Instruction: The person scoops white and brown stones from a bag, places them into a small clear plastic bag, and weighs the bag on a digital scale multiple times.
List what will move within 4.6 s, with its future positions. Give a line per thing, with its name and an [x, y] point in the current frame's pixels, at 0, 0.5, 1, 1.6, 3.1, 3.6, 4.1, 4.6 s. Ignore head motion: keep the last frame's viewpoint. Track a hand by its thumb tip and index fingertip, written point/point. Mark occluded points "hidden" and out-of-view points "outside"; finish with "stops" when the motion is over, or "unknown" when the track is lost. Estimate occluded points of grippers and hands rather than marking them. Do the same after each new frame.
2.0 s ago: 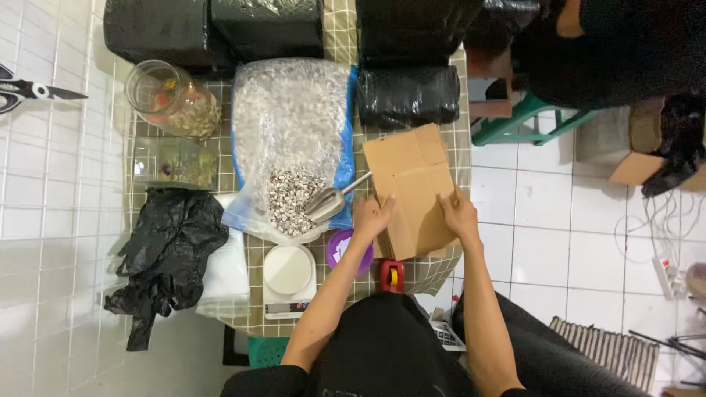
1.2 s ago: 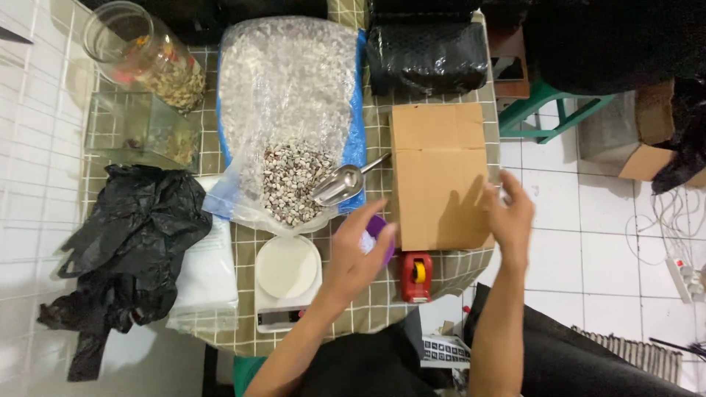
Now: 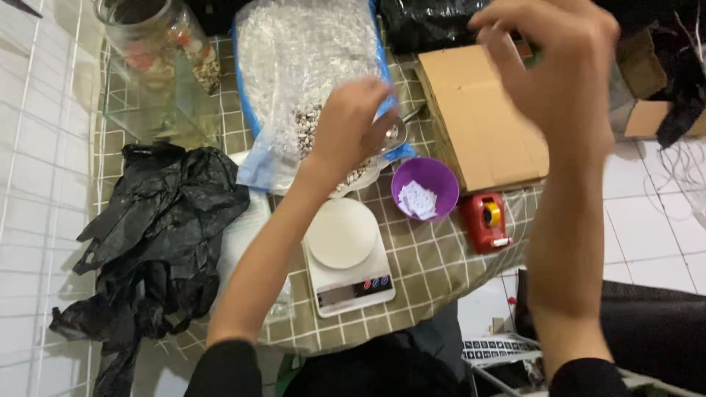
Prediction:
pile of black plastic bags: [160, 237] [160, 237] [160, 237] [160, 237] [160, 237] [144, 243] [141, 242] [141, 253]
left hand: [402, 105]/[404, 91] [422, 29]/outside [413, 42]/[431, 7] [408, 44]/outside [333, 238]/[309, 209] [187, 214]/[146, 191] [169, 226]/[150, 197] [256, 269]/[240, 242]
right hand: [485, 31]/[479, 29] [467, 26]/[464, 4] [452, 40]/[463, 9] [453, 35]/[468, 2] [345, 260]/[351, 219] [348, 258]/[352, 219] [349, 256]/[352, 219] [294, 279]/[284, 266]

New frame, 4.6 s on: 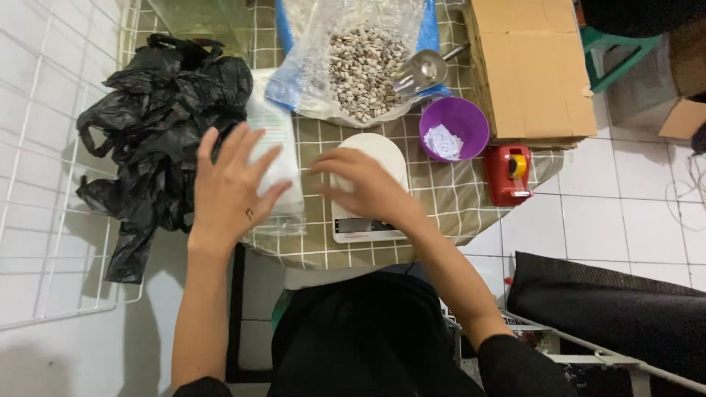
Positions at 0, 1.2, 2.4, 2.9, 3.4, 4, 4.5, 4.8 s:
white pack of plastic bags: [276, 149] [260, 161] [261, 157] stops
left hand: [278, 177]/[267, 147] [260, 216]/[253, 217] [257, 205]/[245, 177] [255, 191]/[250, 174] [275, 191]/[256, 182] [261, 185]/[249, 184] [247, 187]/[245, 191] [255, 198]/[245, 189]
right hand: [315, 190]/[308, 175] [282, 189]/[277, 183] [279, 165]/[264, 156] [284, 162]/[266, 158] [285, 162]/[269, 161] [281, 164]/[266, 160] [278, 168]/[265, 160] [276, 174]/[264, 162]

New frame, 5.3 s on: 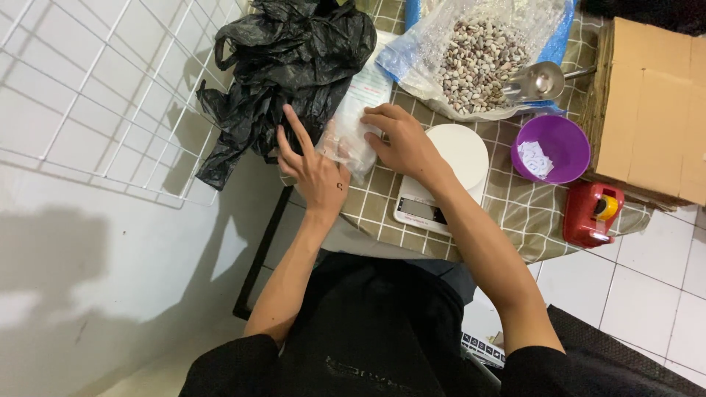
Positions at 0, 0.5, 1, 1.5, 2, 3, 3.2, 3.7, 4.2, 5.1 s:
white pack of plastic bags: [355, 112] [355, 113] [353, 112] [351, 114] [353, 111] [355, 108] [351, 110] [361, 99] [354, 107] [359, 104]
left hand: [342, 140]/[328, 146] [340, 144]/[330, 161] [342, 145]/[334, 146] [340, 147]/[330, 151] [333, 150]/[336, 145] [344, 142]/[336, 142] [345, 140]/[340, 133] [340, 135]/[335, 133] [344, 141]/[349, 144] [337, 150]/[341, 142]
right hand: [368, 135]/[360, 121] [368, 133]/[362, 119] [364, 139]/[360, 118] [333, 170]/[360, 114] [371, 140]/[359, 128] [363, 140]/[360, 139] [362, 137]/[364, 136] [340, 152]/[345, 152] [352, 179]/[355, 146] [352, 150]/[351, 146]

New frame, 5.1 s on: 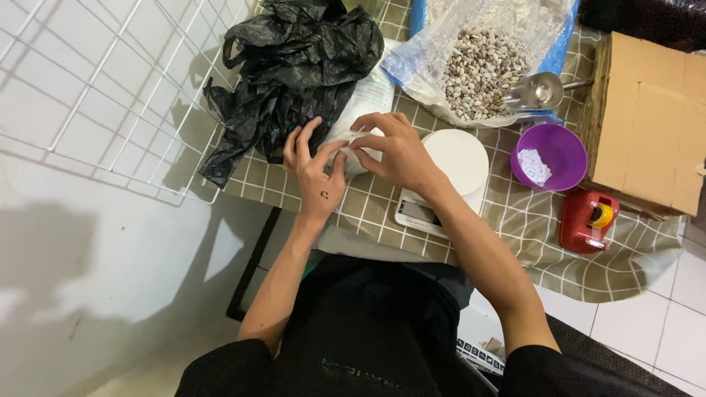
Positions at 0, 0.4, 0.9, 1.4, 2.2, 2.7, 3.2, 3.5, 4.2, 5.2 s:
small clear plastic bag: hidden hidden hidden hidden hidden hidden hidden hidden [362, 144] [367, 159]
left hand: [340, 150]/[346, 142] [351, 153]/[348, 144] [347, 145]/[347, 143] [336, 153]/[340, 142] [339, 142]/[334, 135] [372, 143]/[345, 132] [373, 168]/[343, 133] [353, 182]/[349, 134] [347, 161]/[350, 129] [345, 174]/[350, 133]
right hand: [355, 151]/[355, 147] [356, 144]/[360, 144] [359, 136]/[363, 136] [355, 156]/[359, 155] [350, 174]/[359, 173] [378, 116]/[374, 117] [360, 175]/[356, 173] [360, 161]/[361, 152] [366, 157]/[373, 141] [387, 134]/[375, 145]

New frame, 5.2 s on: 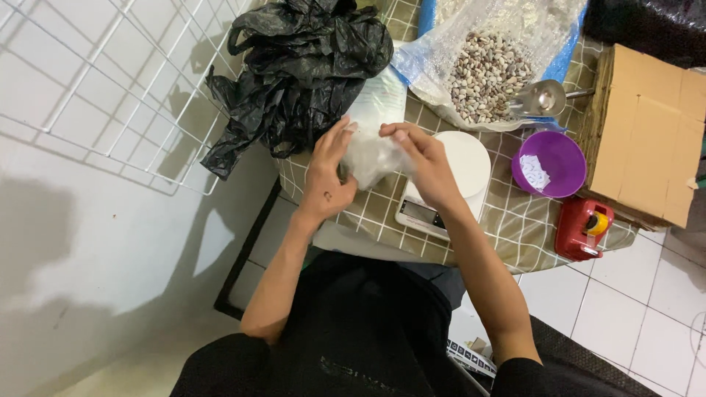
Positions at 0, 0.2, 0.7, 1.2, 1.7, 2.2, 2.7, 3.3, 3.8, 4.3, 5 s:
white pack of plastic bags: [377, 106] [377, 105] [379, 103] [380, 113] [396, 122] [427, 119] [503, 106] stops
small clear plastic bag: [375, 157] [380, 149] [392, 131] [414, 146] [530, 100] [497, 91] [490, 98] [546, 40] [530, 33] [504, 16] [528, 53]
left hand: [350, 171]/[358, 129] [377, 161]/[366, 132] [392, 150]/[367, 138] [372, 145]/[364, 133] [351, 145]/[363, 135] [359, 163]/[379, 129] [414, 187]/[417, 108] [479, 35]/outside [459, 22]/[449, 24] outside/[436, 9] [465, 9]/[455, 7]
right hand: [397, 132]/[383, 143] [400, 123]/[390, 137] [409, 108]/[408, 121] [484, 120]/[460, 127] [620, 60]/[621, 46] [591, 57]/[581, 57] [599, 75]/[567, 71] [662, 96]/[637, 67] [591, 70]/[568, 71] [644, 79]/[605, 74] [594, 82]/[580, 70]

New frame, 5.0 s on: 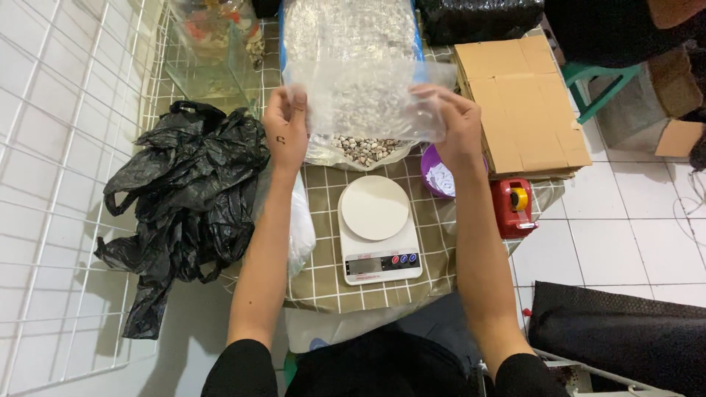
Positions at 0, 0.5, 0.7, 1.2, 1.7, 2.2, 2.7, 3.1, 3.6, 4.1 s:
small clear plastic bag: [370, 99] [366, 83] [365, 85] [364, 99] [358, 126] [368, 120] [355, 90] [352, 82] [364, 101] [363, 96]
left hand: [300, 88]/[296, 87] [361, 121]/[359, 111] [348, 112]/[356, 110] [344, 126]/[343, 101] [335, 119]/[334, 91] [361, 137]/[354, 100] [357, 123]/[350, 110] [330, 122]/[336, 111] [325, 110]/[322, 106] [354, 121]/[350, 115]
right hand: [430, 102]/[415, 96] [374, 120]/[367, 120] [383, 112]/[400, 108] [387, 120]/[394, 104] [383, 123]/[375, 119] [399, 106]/[388, 124] [368, 126]/[395, 109] [379, 116]/[395, 117] [373, 133]/[390, 100] [386, 121]/[392, 114]

